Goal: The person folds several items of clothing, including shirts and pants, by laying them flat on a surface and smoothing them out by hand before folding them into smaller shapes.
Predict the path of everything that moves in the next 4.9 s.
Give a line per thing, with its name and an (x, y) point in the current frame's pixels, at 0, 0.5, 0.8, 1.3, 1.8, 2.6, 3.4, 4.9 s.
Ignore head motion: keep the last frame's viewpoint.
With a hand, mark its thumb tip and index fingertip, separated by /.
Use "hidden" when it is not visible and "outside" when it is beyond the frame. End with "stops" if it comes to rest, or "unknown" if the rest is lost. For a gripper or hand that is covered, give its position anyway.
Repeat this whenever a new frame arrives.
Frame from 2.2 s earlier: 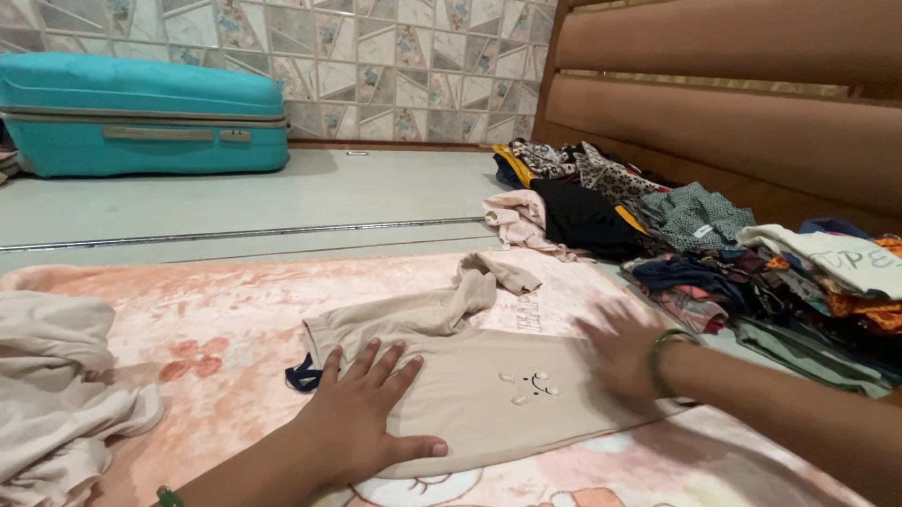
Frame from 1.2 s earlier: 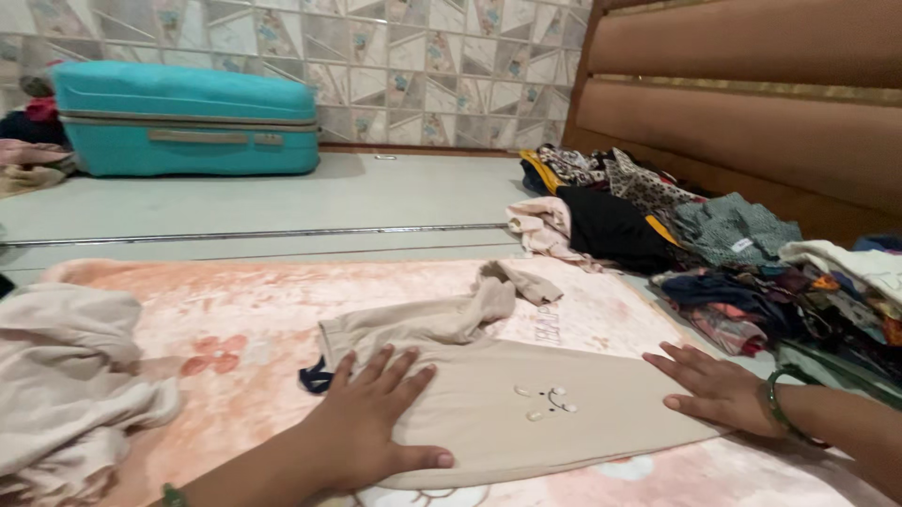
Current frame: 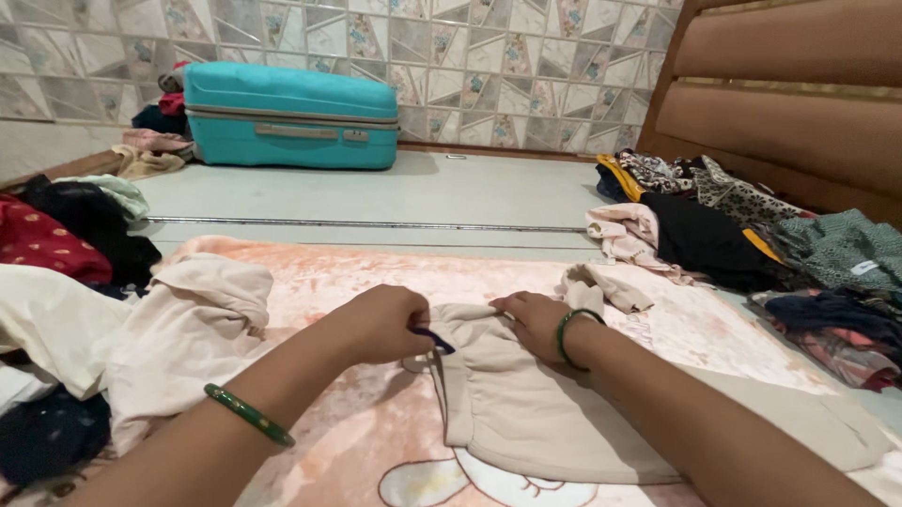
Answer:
beige drawstring pants: (557, 401) (579, 402) (575, 400) (588, 403) (617, 403) (610, 407) (611, 407) (657, 419)
left hand: (431, 361)/(421, 341) (438, 332)/(436, 305) (447, 356)/(424, 290) (447, 341)/(439, 289) (506, 418)/(515, 392) (516, 434)/(511, 407) (513, 437)/(511, 410) (542, 450)/(516, 446)
right hand: (510, 327)/(495, 310) (509, 321)/(496, 300) (519, 329)/(492, 294) (509, 313)/(502, 297) (576, 325)/(566, 320) (694, 338)/(718, 348) (698, 278)/(693, 273) (880, 452)/(864, 443)

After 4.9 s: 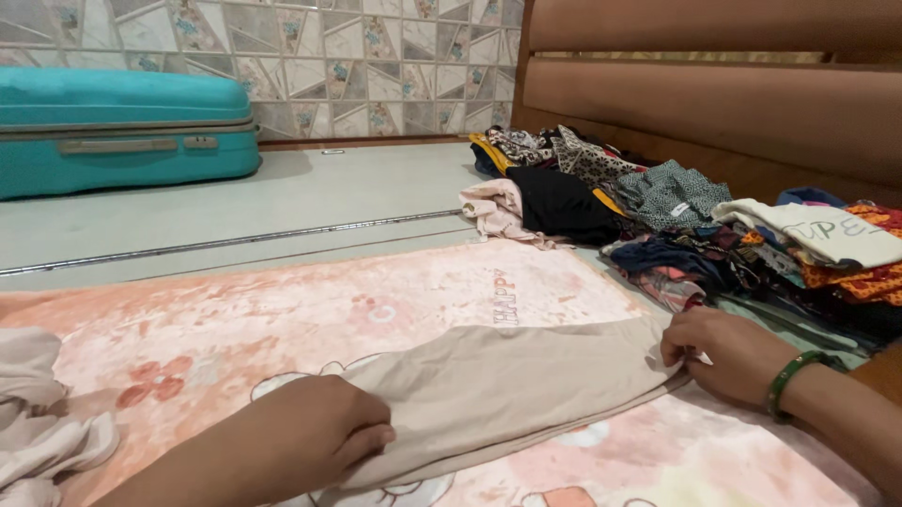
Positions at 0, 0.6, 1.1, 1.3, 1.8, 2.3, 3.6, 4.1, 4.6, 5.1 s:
beige drawstring pants: (500, 387) (539, 359) (500, 390) (498, 391) (503, 388) (498, 385) (424, 413) (418, 415) (415, 422) (399, 420)
left hand: (386, 452)/(364, 454) (431, 468)/(425, 383) (418, 479)/(408, 384) (418, 474)/(410, 383) (426, 475)/(413, 382) (421, 470)/(407, 378) (353, 398)/(340, 381) (351, 386)/(342, 383) (360, 408)/(346, 391) (336, 382)/(321, 365)
right hand: (680, 365)/(669, 361) (456, 455)/(415, 368) (600, 390)/(568, 334) (621, 381)/(592, 328) (667, 341)/(665, 323) (663, 327)/(681, 343) (451, 362)/(453, 350) (446, 375)/(445, 359) (440, 388)/(440, 368) (415, 407)/(409, 367)

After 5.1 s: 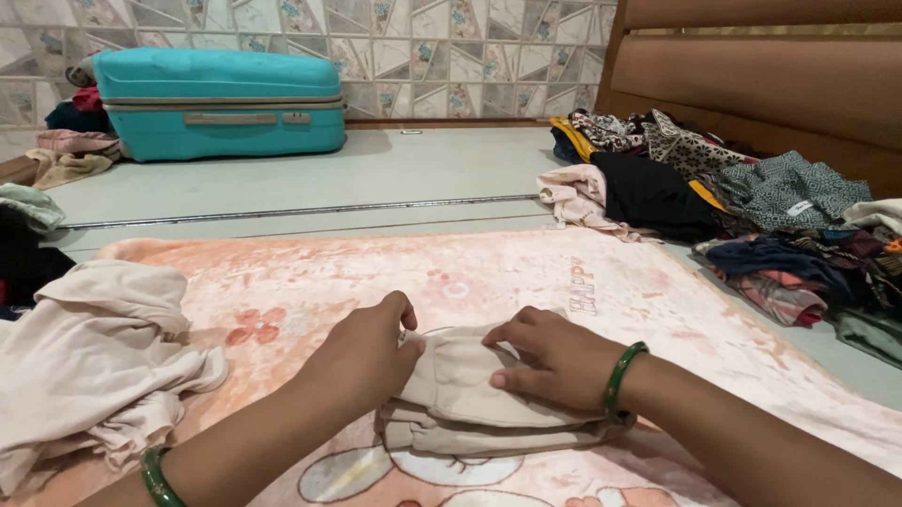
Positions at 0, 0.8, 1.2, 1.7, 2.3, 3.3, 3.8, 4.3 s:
beige drawstring pants: (476, 390) (495, 365) (486, 381) (502, 378) (544, 345) outside outside outside
left hand: (421, 344)/(407, 327) (465, 408)/(447, 341) (472, 416)/(448, 343) (433, 368)/(391, 352) (438, 336)/(405, 340) outside outside (800, 299)/(780, 278)
right hand: (494, 379)/(488, 341) (463, 401)/(465, 339) (526, 376)/(531, 317) (565, 355)/(588, 334) (572, 335)/(551, 299) outside outside (895, 274)/outside

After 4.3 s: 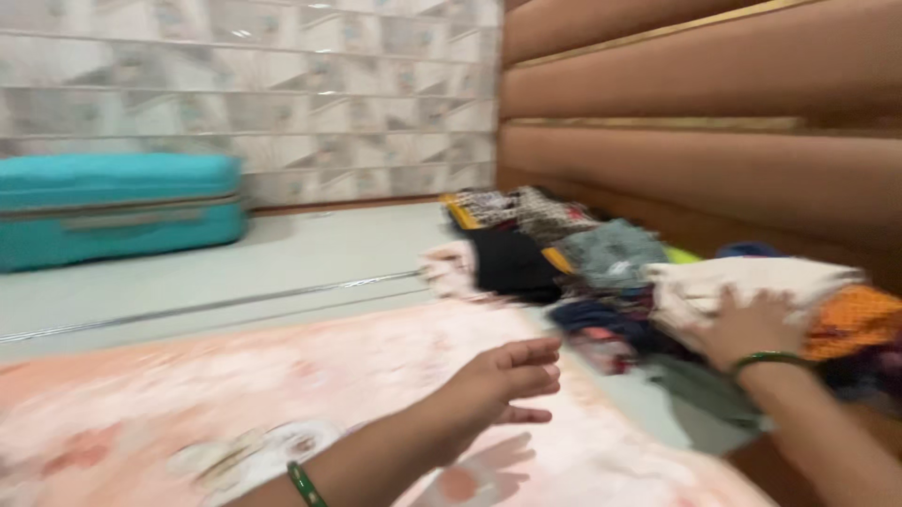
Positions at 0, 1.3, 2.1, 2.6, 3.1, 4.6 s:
beige drawstring pants: (747, 289) hidden (633, 291) stops
pale pink shirt with blue lettering: hidden (36, 433) (306, 455) (254, 374) (223, 411) (222, 346)
left hand: (549, 369)/(557, 346) outside outside (45, 341)/(57, 341) (63, 424)/(67, 416) outside
right hand: (684, 324)/(722, 283) (145, 333)/(111, 323) (429, 410)/(397, 375) (398, 373)/(398, 344) (333, 426)/(314, 368) (408, 265)/(397, 232)

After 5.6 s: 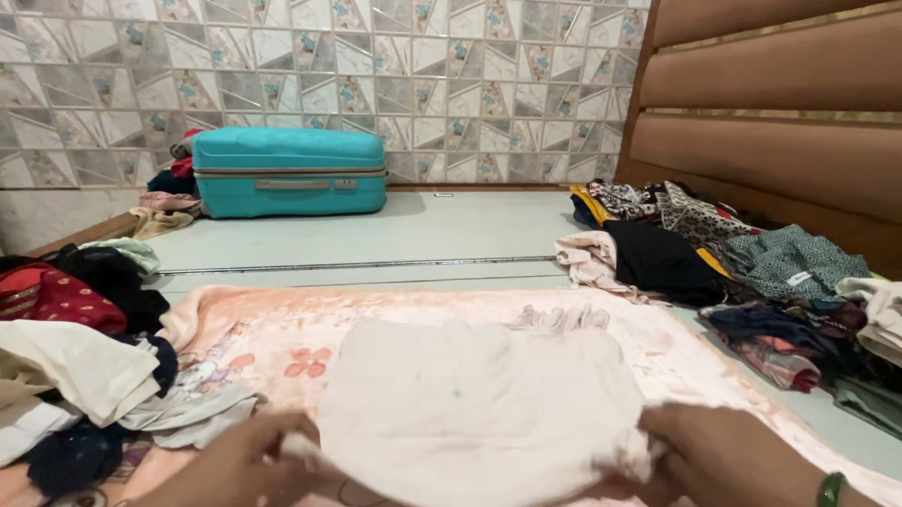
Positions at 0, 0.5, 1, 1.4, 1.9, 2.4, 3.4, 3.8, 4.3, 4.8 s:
pale pink shirt with blue lettering: (472, 401) (482, 421) (492, 402) (492, 402) (479, 400) (474, 400) (486, 421) stops
left hand: (309, 455)/(311, 442) (284, 489)/(283, 486) (401, 376)/(407, 342) (381, 357)/(373, 329) (357, 340)/(343, 331) (366, 336)/(363, 313) (468, 396)/(460, 363) (434, 369)/(413, 333) stops
right hand: (660, 477)/(653, 446) (728, 497)/(701, 471) (561, 392)/(548, 357) (540, 388)/(545, 351) (539, 386)/(543, 349) (540, 388)/(545, 352) (539, 391)/(542, 355) (566, 362)/(570, 332) (461, 384)/(460, 345) (496, 399)/(498, 357)

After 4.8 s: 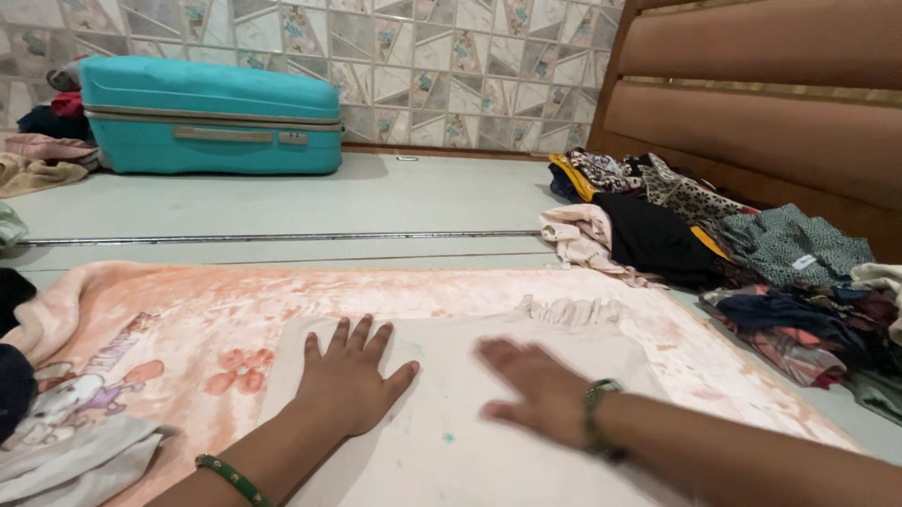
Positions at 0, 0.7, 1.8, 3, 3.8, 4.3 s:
pale pink shirt with blue lettering: (472, 415) (472, 415) (472, 415) (472, 415) (472, 415) (494, 455)
left hand: (412, 370)/(383, 324) (329, 361)/(307, 322) (318, 364)/(302, 324) outside/(310, 426) outside/(322, 429) outside
right hand: (496, 405)/(493, 349) (599, 363)/(605, 323) (599, 365)/(604, 325) (527, 399)/(511, 343) outside/(652, 422) outside

